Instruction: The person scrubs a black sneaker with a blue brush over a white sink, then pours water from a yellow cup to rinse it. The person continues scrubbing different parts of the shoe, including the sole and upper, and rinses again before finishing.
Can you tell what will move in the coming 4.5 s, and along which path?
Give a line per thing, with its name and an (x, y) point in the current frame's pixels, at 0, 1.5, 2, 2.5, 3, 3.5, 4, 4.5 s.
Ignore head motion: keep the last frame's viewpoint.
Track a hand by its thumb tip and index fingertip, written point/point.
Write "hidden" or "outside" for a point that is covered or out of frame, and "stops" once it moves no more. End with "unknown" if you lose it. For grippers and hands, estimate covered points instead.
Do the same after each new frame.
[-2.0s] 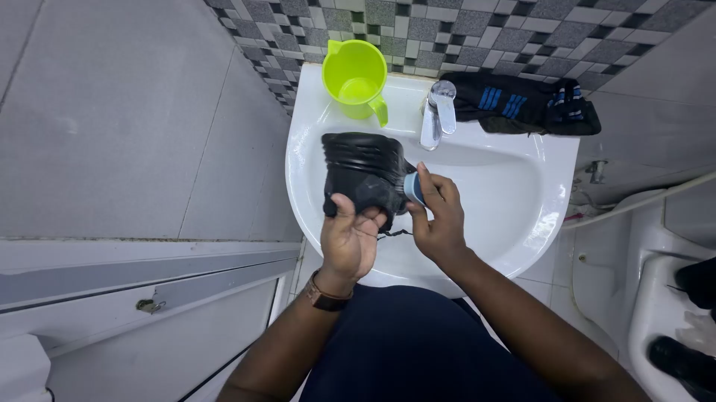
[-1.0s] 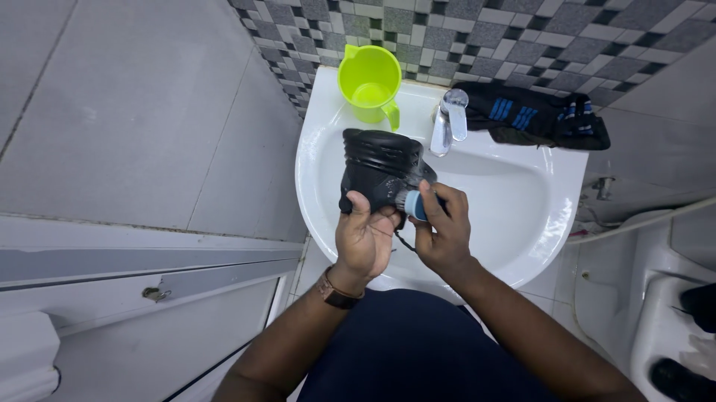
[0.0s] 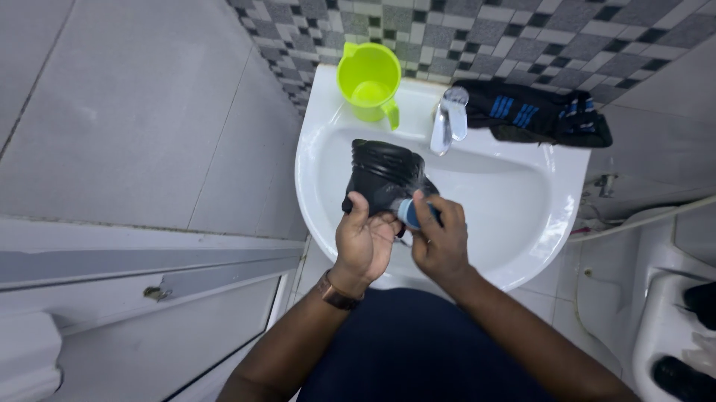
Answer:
black sneaker: (386, 176) (351, 157) (352, 158) (328, 149) (320, 151) (308, 140) (316, 142) (325, 146)
blue scrub brush: (412, 212) (401, 169) (392, 171) (387, 203) (377, 145) (366, 193) (382, 144) (399, 162)
left hand: (350, 189)/(387, 182) (370, 185)/(382, 164) (370, 184)/(384, 172) (352, 178)/(370, 168) (351, 179)/(365, 153) (329, 166)/(343, 149) (341, 172)/(351, 144) (338, 183)/(339, 148)
right hand: (413, 222)/(415, 191) (391, 189)/(411, 139) (383, 192)/(401, 141) (380, 221)/(393, 172) (365, 160)/(389, 107) (359, 214)/(374, 158) (370, 157)/(396, 103) (393, 178)/(406, 125)

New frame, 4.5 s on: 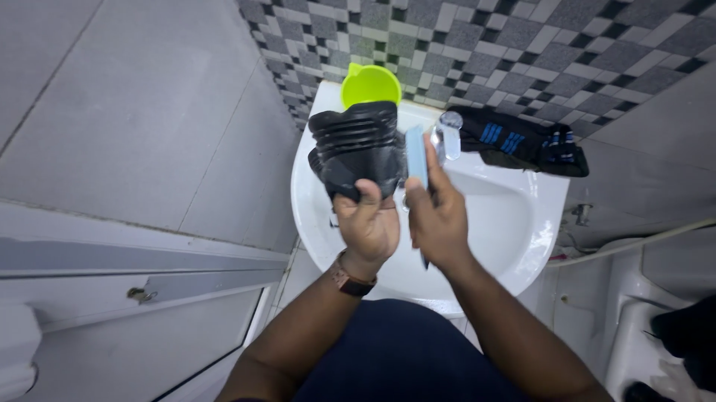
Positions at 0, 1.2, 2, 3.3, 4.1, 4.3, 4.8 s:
black sneaker: (356, 148) (349, 184) (338, 173) (325, 185) (321, 187) (315, 181) (322, 198)
blue scrub brush: (417, 170) (414, 198) (416, 207) (409, 166) (406, 172) (403, 176) (406, 187)
left hand: (365, 182)/(367, 152) (411, 225)/(398, 227) (407, 208)/(396, 209) (398, 215)/(391, 207) (397, 213)/(389, 212) (390, 209)/(384, 206) (394, 229)/(390, 227)
right hand: (412, 183)/(426, 138) (414, 227)/(421, 177) (411, 229)/(424, 180) (401, 184)/(421, 140) (402, 192)/(416, 144) (400, 196)/(412, 148) (403, 204)/(415, 165)

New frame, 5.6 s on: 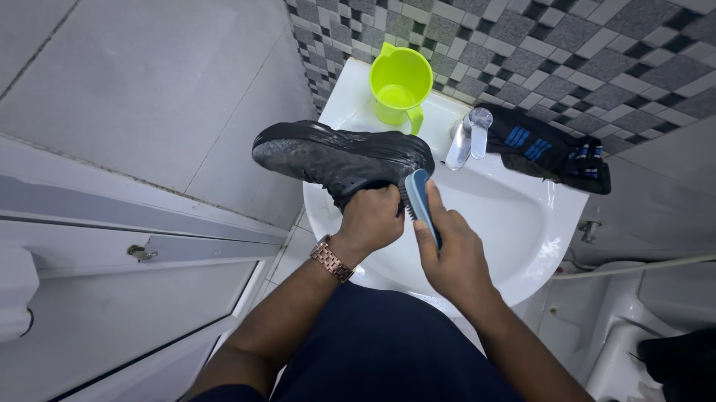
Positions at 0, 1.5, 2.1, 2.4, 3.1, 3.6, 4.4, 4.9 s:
black sneaker: (345, 160) (374, 200) (394, 201) (390, 202) (390, 194) (396, 202) stops
blue scrub brush: (421, 204) (392, 226) (391, 229) (401, 244) (387, 216) (391, 239) (382, 233) (393, 247)
left hand: (401, 206)/(393, 205) (371, 213)/(367, 221) (383, 216)/(390, 221) (380, 215)/(383, 222) (379, 215)/(384, 225) (380, 216)/(390, 223) (367, 209)/(390, 213) (360, 207)/(393, 217)
right hand: (418, 224)/(432, 181) (399, 235)/(398, 213) (396, 242)/(397, 217) (405, 269)/(410, 236) (388, 238)/(395, 212) (398, 265)/(401, 237) (387, 257)/(389, 227) (405, 273)/(404, 243)

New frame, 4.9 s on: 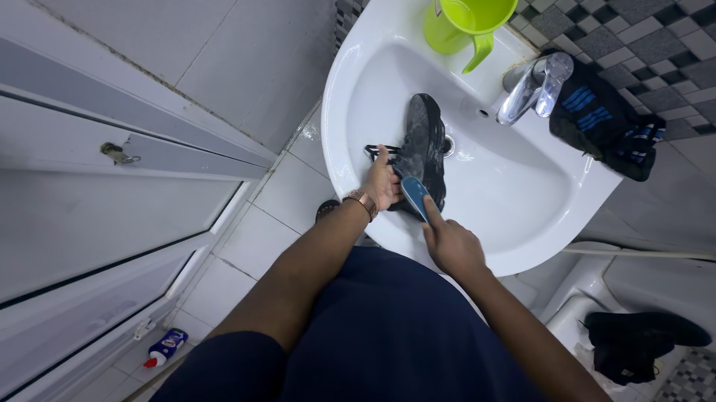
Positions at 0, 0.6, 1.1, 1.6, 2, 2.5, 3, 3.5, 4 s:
blue scrub brush: (416, 198) (429, 188) (435, 193) (417, 155) (435, 198) (428, 158) (431, 190) (439, 173) (447, 178)
left hand: (380, 145)/(411, 163) (404, 158)/(412, 165) (423, 195)/(416, 183) (420, 193)/(416, 179) (421, 197)/(414, 178) (418, 194)/(413, 175) (415, 185)/(408, 172) (414, 177)/(414, 172) (413, 173)/(411, 181)
right hand: (425, 227)/(429, 195) (432, 214)/(441, 184) (442, 214)/(446, 189) (417, 172)/(420, 148) (442, 219)/(443, 193) (430, 178)/(435, 152) (434, 212)/(438, 186) (444, 190)/(451, 168) (450, 194)/(459, 176)

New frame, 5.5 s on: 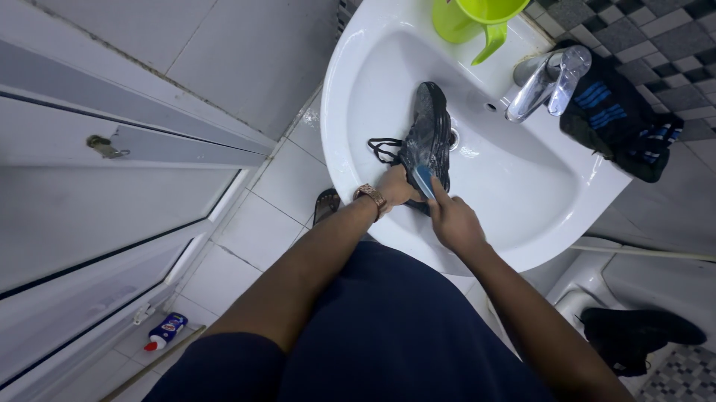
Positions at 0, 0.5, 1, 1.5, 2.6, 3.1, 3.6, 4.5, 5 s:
black sneaker: (427, 143) (424, 137) (429, 129) (398, 137) (368, 118) (369, 114) (373, 118) (387, 124) (393, 130)
blue scrub brush: (424, 182) (413, 159) (403, 141) (448, 164) (423, 139) (393, 140) (398, 139) (392, 151) (411, 133)
left hand: (423, 199)/(417, 176) (417, 198)/(409, 182) (420, 192)/(411, 180) (394, 182)/(391, 166) (364, 166)/(366, 166) (381, 145)/(354, 109) (367, 144)/(348, 107) (383, 147)/(369, 103) (389, 148)/(388, 119)
right hand: (429, 202)/(436, 175) (421, 175)/(424, 150) (408, 155)/(411, 131) (456, 180)/(457, 159) (424, 160)/(434, 131) (395, 158)/(401, 135) (408, 162)/(413, 129) (402, 177)/(406, 139) (409, 148)/(416, 114)

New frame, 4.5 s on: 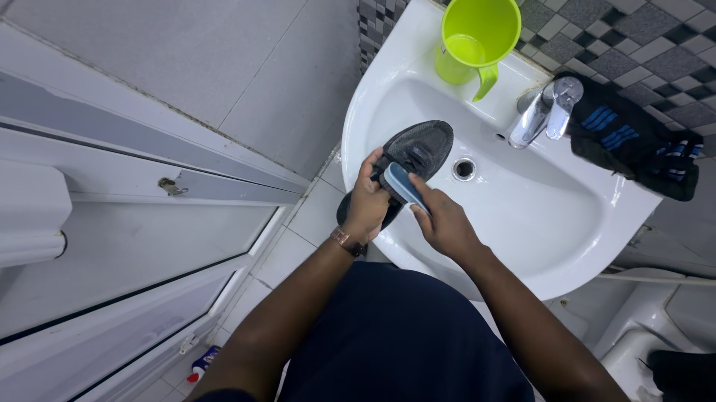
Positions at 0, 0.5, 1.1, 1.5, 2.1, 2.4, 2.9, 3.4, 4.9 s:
black sneaker: (398, 164) (406, 169) (402, 173) (406, 179) (397, 202) (402, 201) (401, 195) (390, 165) (388, 143)
blue scrub brush: (404, 188) (420, 171) (418, 170) (420, 185) (428, 187) (445, 192) (423, 176) (476, 222) (407, 199)
left hand: (396, 185)/(382, 147) (402, 185)/(401, 158) (402, 192)/(389, 143) (403, 196)/(395, 148) (400, 190)/(399, 178) (409, 195)/(385, 145) (408, 206)/(387, 146) (377, 190)/(345, 132) (354, 161)/(332, 119)
right hand: (416, 211)/(416, 177) (419, 185)/(424, 154) (418, 182)/(421, 149) (418, 201)/(422, 169) (411, 201)/(418, 191) (423, 199)/(428, 196) (405, 188)/(410, 181) (464, 224)/(468, 217) (395, 198)/(378, 203)

